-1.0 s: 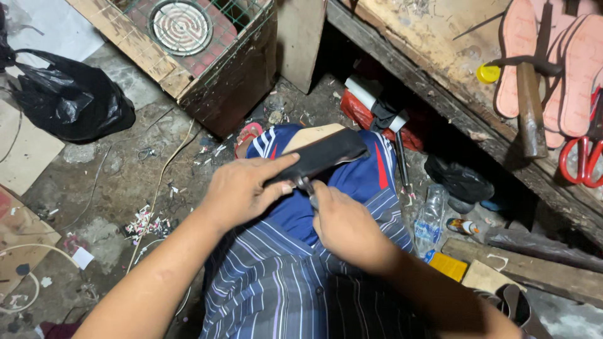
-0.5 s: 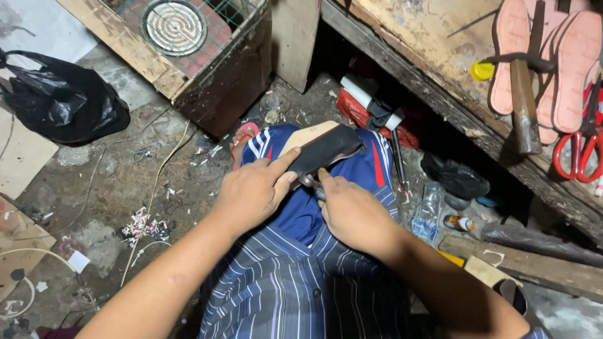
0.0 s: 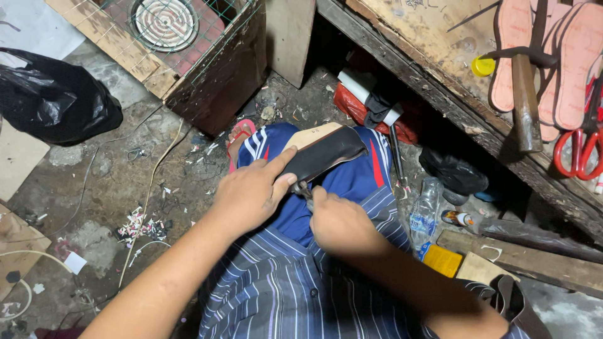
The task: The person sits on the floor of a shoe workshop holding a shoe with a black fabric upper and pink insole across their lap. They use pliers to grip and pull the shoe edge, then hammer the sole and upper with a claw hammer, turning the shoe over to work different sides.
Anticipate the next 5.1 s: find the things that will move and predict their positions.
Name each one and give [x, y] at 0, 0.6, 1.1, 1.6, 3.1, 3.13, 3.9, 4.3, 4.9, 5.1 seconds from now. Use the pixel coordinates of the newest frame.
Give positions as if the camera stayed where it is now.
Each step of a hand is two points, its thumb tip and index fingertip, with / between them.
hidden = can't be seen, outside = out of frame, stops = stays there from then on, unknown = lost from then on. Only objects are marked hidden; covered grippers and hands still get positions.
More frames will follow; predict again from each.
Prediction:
shoe with black upper and pink insole: [313, 155] [312, 154] [314, 155] [317, 152] [322, 150] [322, 149] [322, 146] [331, 142] [314, 169] [312, 170]
metal pliers: [308, 197] [314, 192] [323, 192] [327, 184] [335, 178] [335, 178] [362, 235] [376, 240] stops
claw hammer with wooden handle: [524, 89] [524, 89] [524, 89] [524, 89] [524, 89] [524, 89] [524, 89] [524, 89] [450, 144] [417, 186]
left hand: [291, 179]/[292, 149] [296, 175]/[304, 148] [298, 178]/[309, 151] [304, 172]/[312, 143] [314, 168]/[314, 135] [314, 169]/[314, 136] [321, 162]/[305, 129] [332, 156]/[303, 139] [294, 185]/[293, 171] [293, 184]/[296, 171]
right hand: [317, 219]/[323, 202] [322, 211]/[330, 201] [329, 205]/[338, 197] [339, 191]/[342, 171] [347, 188]/[354, 185] [348, 189]/[354, 187] [373, 239]/[365, 208] [462, 152]/[490, 130] [440, 179]/[439, 174] [398, 206]/[395, 203]

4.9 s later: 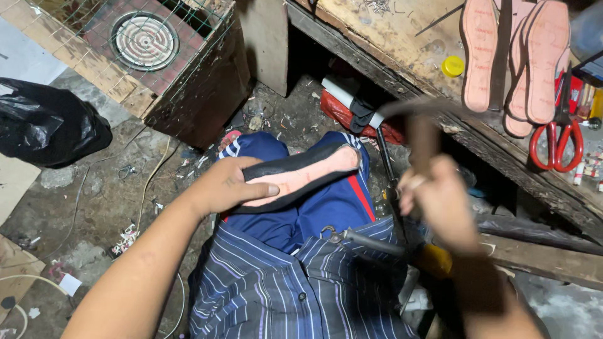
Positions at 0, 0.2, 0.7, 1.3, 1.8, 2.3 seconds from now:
shoe with black upper and pink insole: [293, 178] [292, 179] [286, 182] [285, 182] [291, 175] [297, 166]
claw hammer with wooden handle: [422, 146] [391, 189] [314, 190] [309, 190] [280, 197] [522, 77]
left hand: [273, 195]/[273, 181] [273, 194]/[277, 180] [272, 193]/[274, 183] [272, 194]/[269, 184] [273, 198]/[265, 180] [293, 206]/[288, 146]
right hand: [418, 180]/[417, 175] [378, 209]/[375, 206] [325, 217]/[335, 207] [325, 219]/[336, 210] [296, 217]/[305, 198] [502, 115]/[535, 103]

